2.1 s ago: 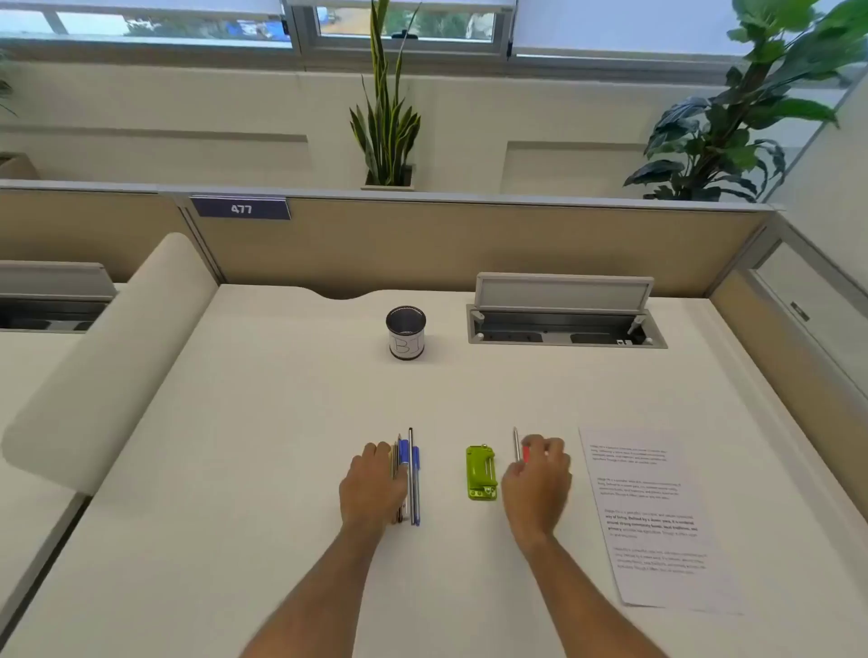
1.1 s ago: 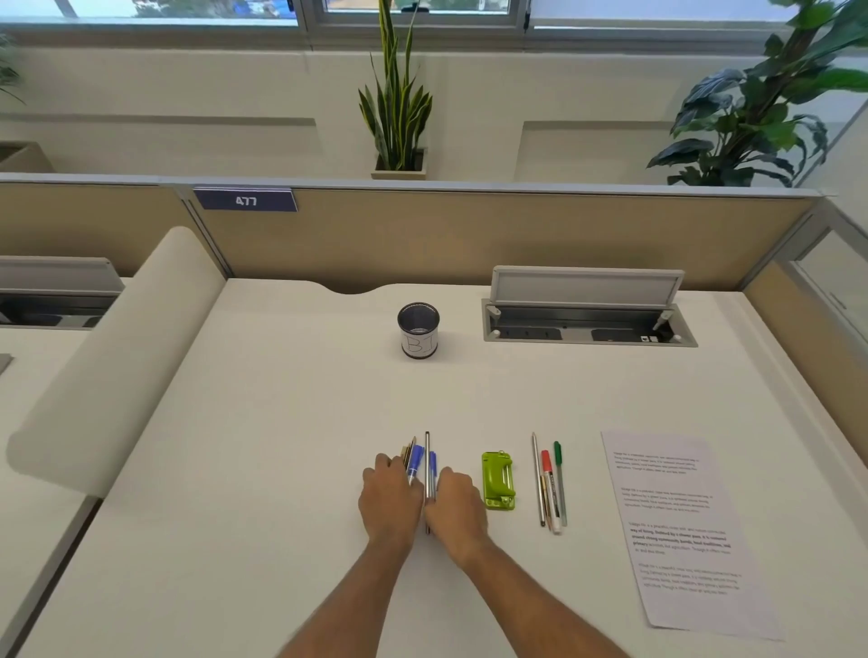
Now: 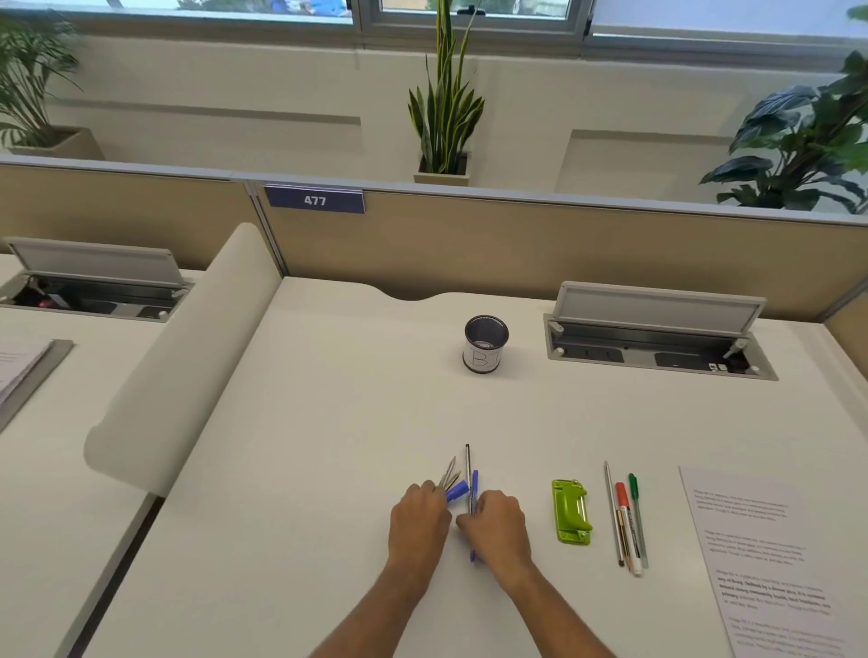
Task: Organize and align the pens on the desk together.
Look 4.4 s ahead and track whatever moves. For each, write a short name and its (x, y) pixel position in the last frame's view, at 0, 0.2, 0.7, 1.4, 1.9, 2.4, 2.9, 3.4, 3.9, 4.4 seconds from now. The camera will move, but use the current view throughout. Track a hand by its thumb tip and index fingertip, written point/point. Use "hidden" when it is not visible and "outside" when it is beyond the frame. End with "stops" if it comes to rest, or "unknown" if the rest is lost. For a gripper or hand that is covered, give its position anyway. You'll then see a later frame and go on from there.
bunch of blue and yellow pens: (460, 501) (453, 502) (426, 492) (274, 484) stops
left hand: (431, 507)/(438, 504) (420, 501)/(429, 497) (395, 492)/(396, 497) (261, 480)/(268, 483) (269, 471)/(251, 470) (260, 470)/(261, 474) (475, 508)/(474, 516) (619, 528)/(615, 522) (617, 528)/(611, 529) (619, 518)/(623, 516)
right hand: (461, 516)/(473, 520) (452, 516)/(464, 523) (440, 514)/(453, 522) (275, 492)/(283, 496) (276, 490)/(286, 491) (324, 487)/(326, 497) (476, 527)/(481, 539) (658, 544)/(656, 546) (645, 535)/(651, 534) (657, 520)/(648, 522)

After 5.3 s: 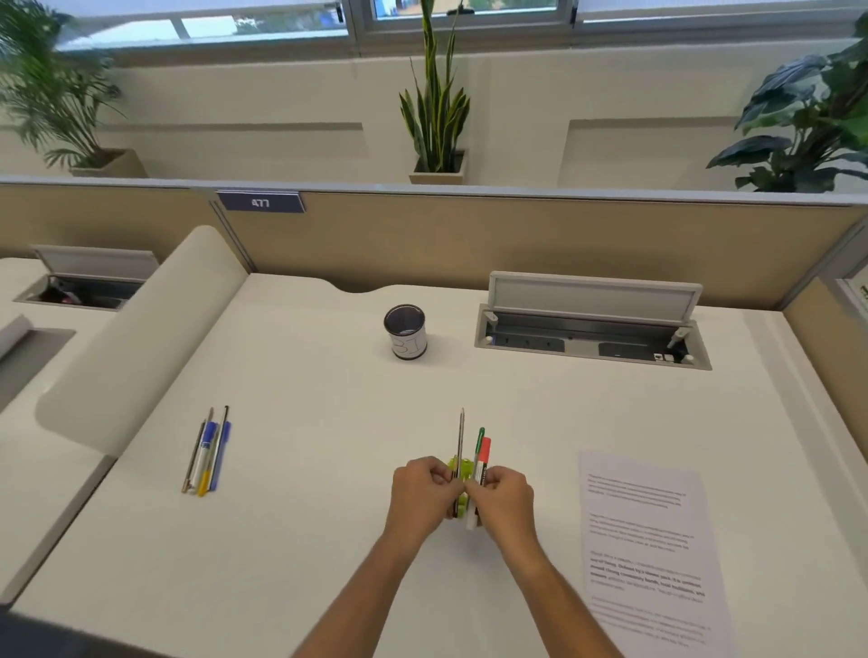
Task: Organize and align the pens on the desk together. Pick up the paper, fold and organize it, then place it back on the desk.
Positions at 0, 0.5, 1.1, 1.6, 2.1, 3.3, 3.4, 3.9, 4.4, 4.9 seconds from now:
bunch of red, green and silver pens: (472, 476) (288, 467) (219, 454) (220, 450) (223, 454) (229, 453) (229, 452) (241, 443) stops
left hand: (454, 489)/(450, 491) (267, 476)/(266, 475) (170, 458)/(160, 465) (177, 449)/(170, 450) (175, 454)/(180, 453) (218, 452)/(202, 435) (215, 450)/(198, 435) (246, 453)/(258, 455) (353, 480)/(364, 478) (504, 520)/(513, 524)
right hand: (468, 487)/(482, 498) (283, 477)/(291, 483) (206, 460)/(212, 461) (206, 450)/(218, 450) (220, 452)/(226, 447) (228, 461)/(231, 461) (228, 460)/(231, 460) (265, 450)/(262, 449) (366, 492)/(360, 484) (520, 532)/(513, 524)

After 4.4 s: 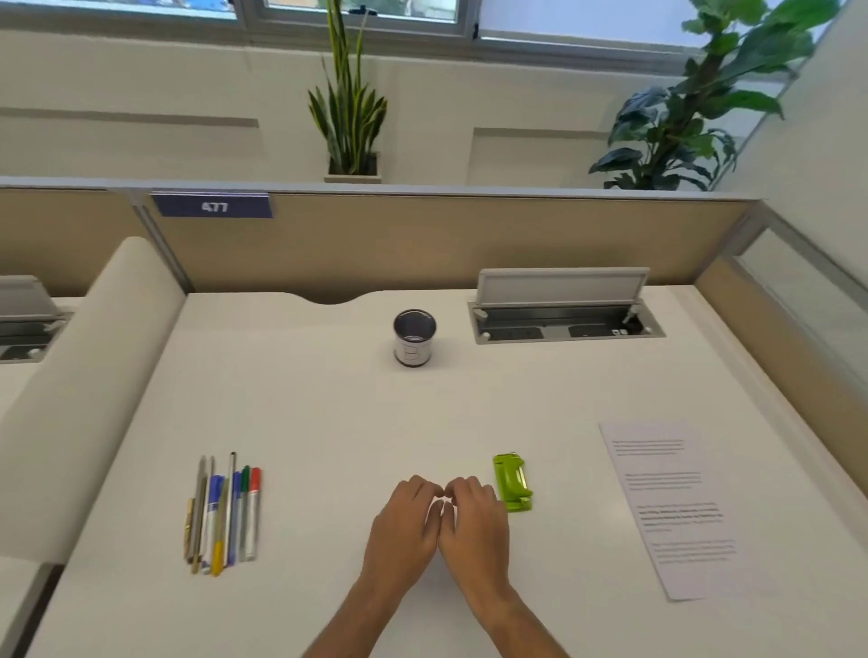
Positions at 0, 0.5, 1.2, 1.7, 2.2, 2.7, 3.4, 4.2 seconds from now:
stack of printed paper: (674, 507) (674, 507) (688, 509) (686, 505) (709, 454) (774, 431) (718, 459) (767, 466)
left hand: (435, 501)/(442, 496) (587, 500)/(596, 501) (657, 513)/(619, 460) (653, 512)/(618, 461) (684, 452)/(632, 431) (720, 433)/(708, 417) (695, 463)/(683, 451) (668, 440)/(687, 438)
right hand: (452, 510)/(443, 503) (605, 506)/(597, 500) (727, 510)/(757, 505) (719, 498)/(736, 498) (748, 475)/(745, 453) (764, 450)/(781, 435) (734, 478)/(741, 472) (817, 460)/(846, 402)

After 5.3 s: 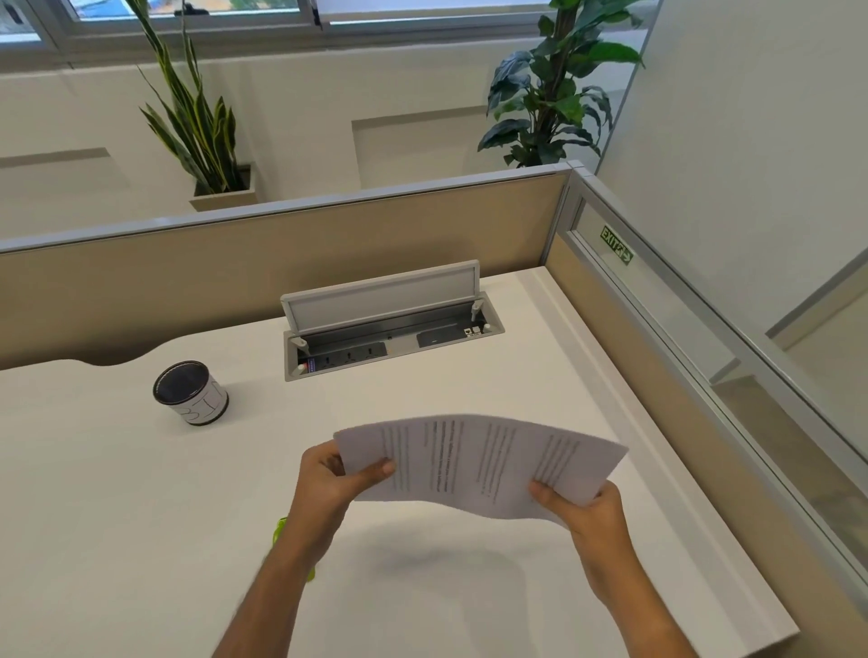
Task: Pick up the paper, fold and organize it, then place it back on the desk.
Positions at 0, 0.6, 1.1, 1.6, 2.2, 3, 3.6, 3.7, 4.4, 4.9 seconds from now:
stack of printed paper: (475, 464) (472, 485) (455, 496) (470, 492) (462, 486) (497, 499) (514, 490) (507, 481) (487, 503) (463, 519)
left hand: (387, 463)/(384, 440) (418, 515)/(410, 512) (370, 496)/(390, 476) (392, 461)/(384, 427) (438, 494)/(434, 476) (412, 486)/(446, 474) (417, 478)/(410, 466) (422, 477)/(412, 470) (416, 493)/(417, 493) (400, 467)/(404, 449)
right hand: (531, 489)/(538, 464) (516, 525)/(521, 507) (576, 496)/(592, 458) (528, 481)/(518, 476) (496, 501)/(491, 487) (561, 505)/(543, 449) (572, 499)/(584, 478) (559, 502)/(563, 486) (586, 512)/(588, 492) (516, 484)/(499, 480)

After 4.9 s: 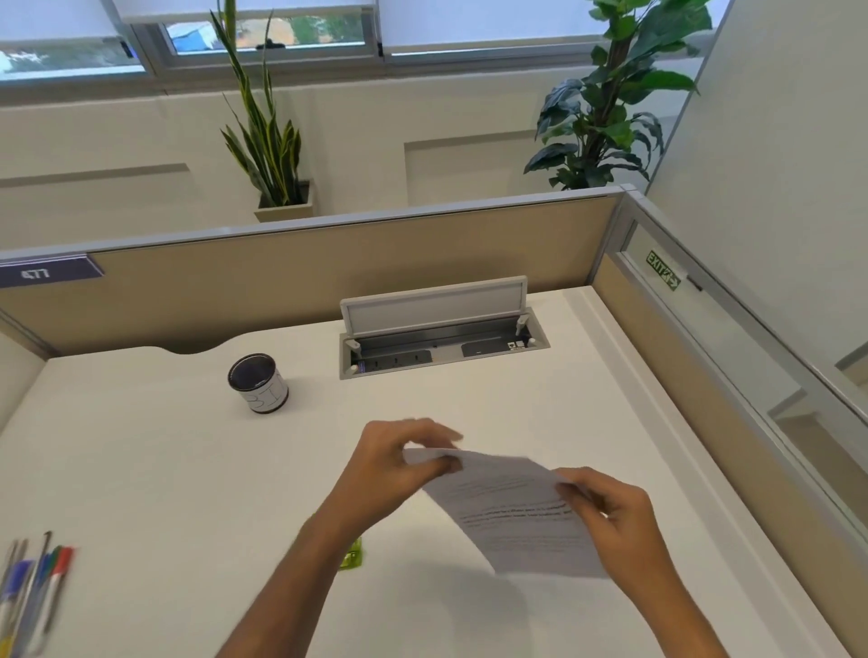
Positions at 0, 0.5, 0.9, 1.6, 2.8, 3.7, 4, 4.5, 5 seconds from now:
stack of printed paper: (513, 513) (451, 546) (423, 541) (417, 534) (402, 534) (400, 535) (400, 534) (413, 532) (428, 492)
green hole punch: (351, 552) (351, 552) (325, 538) (323, 535) (326, 536) (327, 534) (329, 534) (329, 536) (336, 542)
left hand: (457, 457)/(460, 442) (335, 523)/(329, 501) (338, 539)/(332, 504) (335, 539)/(333, 510) (335, 524)/(317, 494) (332, 529)/(297, 540) (332, 530)/(293, 543) (336, 520)/(301, 529) (374, 486)/(374, 469)
right hand: (563, 486)/(548, 479) (494, 532)/(488, 515) (463, 530)/(455, 512) (454, 517)/(445, 500) (439, 522)/(432, 505) (437, 522)/(428, 506) (438, 523)/(429, 507) (450, 518)/(441, 502) (474, 479)/(471, 463)

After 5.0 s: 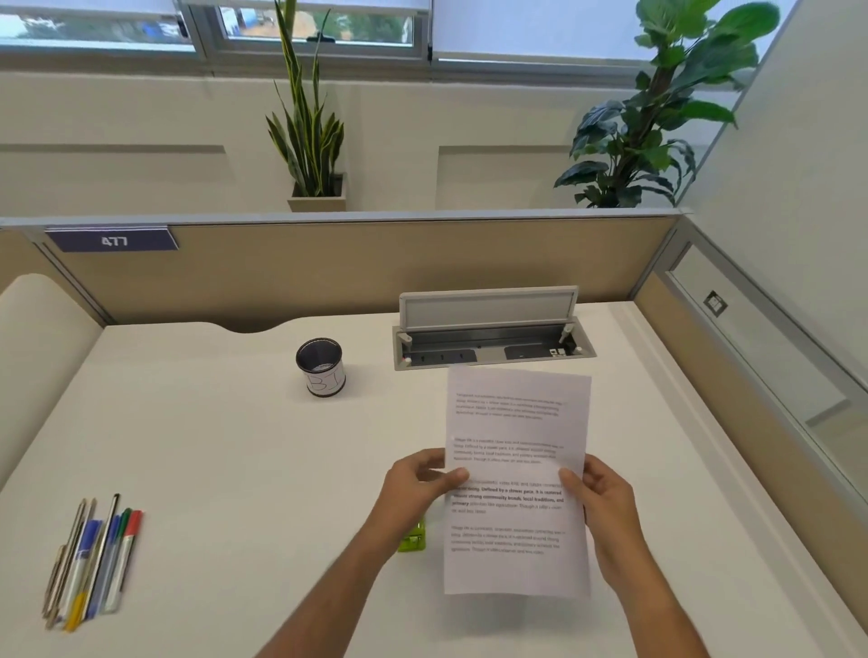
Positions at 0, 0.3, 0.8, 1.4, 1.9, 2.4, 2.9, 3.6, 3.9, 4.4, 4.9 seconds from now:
stack of printed paper: (517, 482) (517, 442) (524, 502) (561, 526) (567, 529) (547, 511) (573, 498) (609, 488) (629, 493) (659, 494) (657, 501)
left hand: (468, 471)/(459, 456) (473, 446)/(469, 456) (491, 508)/(493, 497) (471, 498)/(496, 494) (478, 488)/(479, 479) (487, 517)/(484, 510) (508, 504)/(501, 501) (559, 472)/(547, 461) (564, 466)/(560, 470) (593, 481)/(583, 484) (601, 488)/(598, 494)
right hand: (561, 473)/(557, 457) (566, 459)/(568, 447) (567, 526)/(564, 499) (630, 516)/(684, 464) (661, 534)/(645, 524) (622, 549)/(621, 538) (641, 541)/(656, 523) (645, 510)/(641, 492) (667, 500)/(657, 483) (710, 488)/(713, 475) (704, 484)/(706, 470)

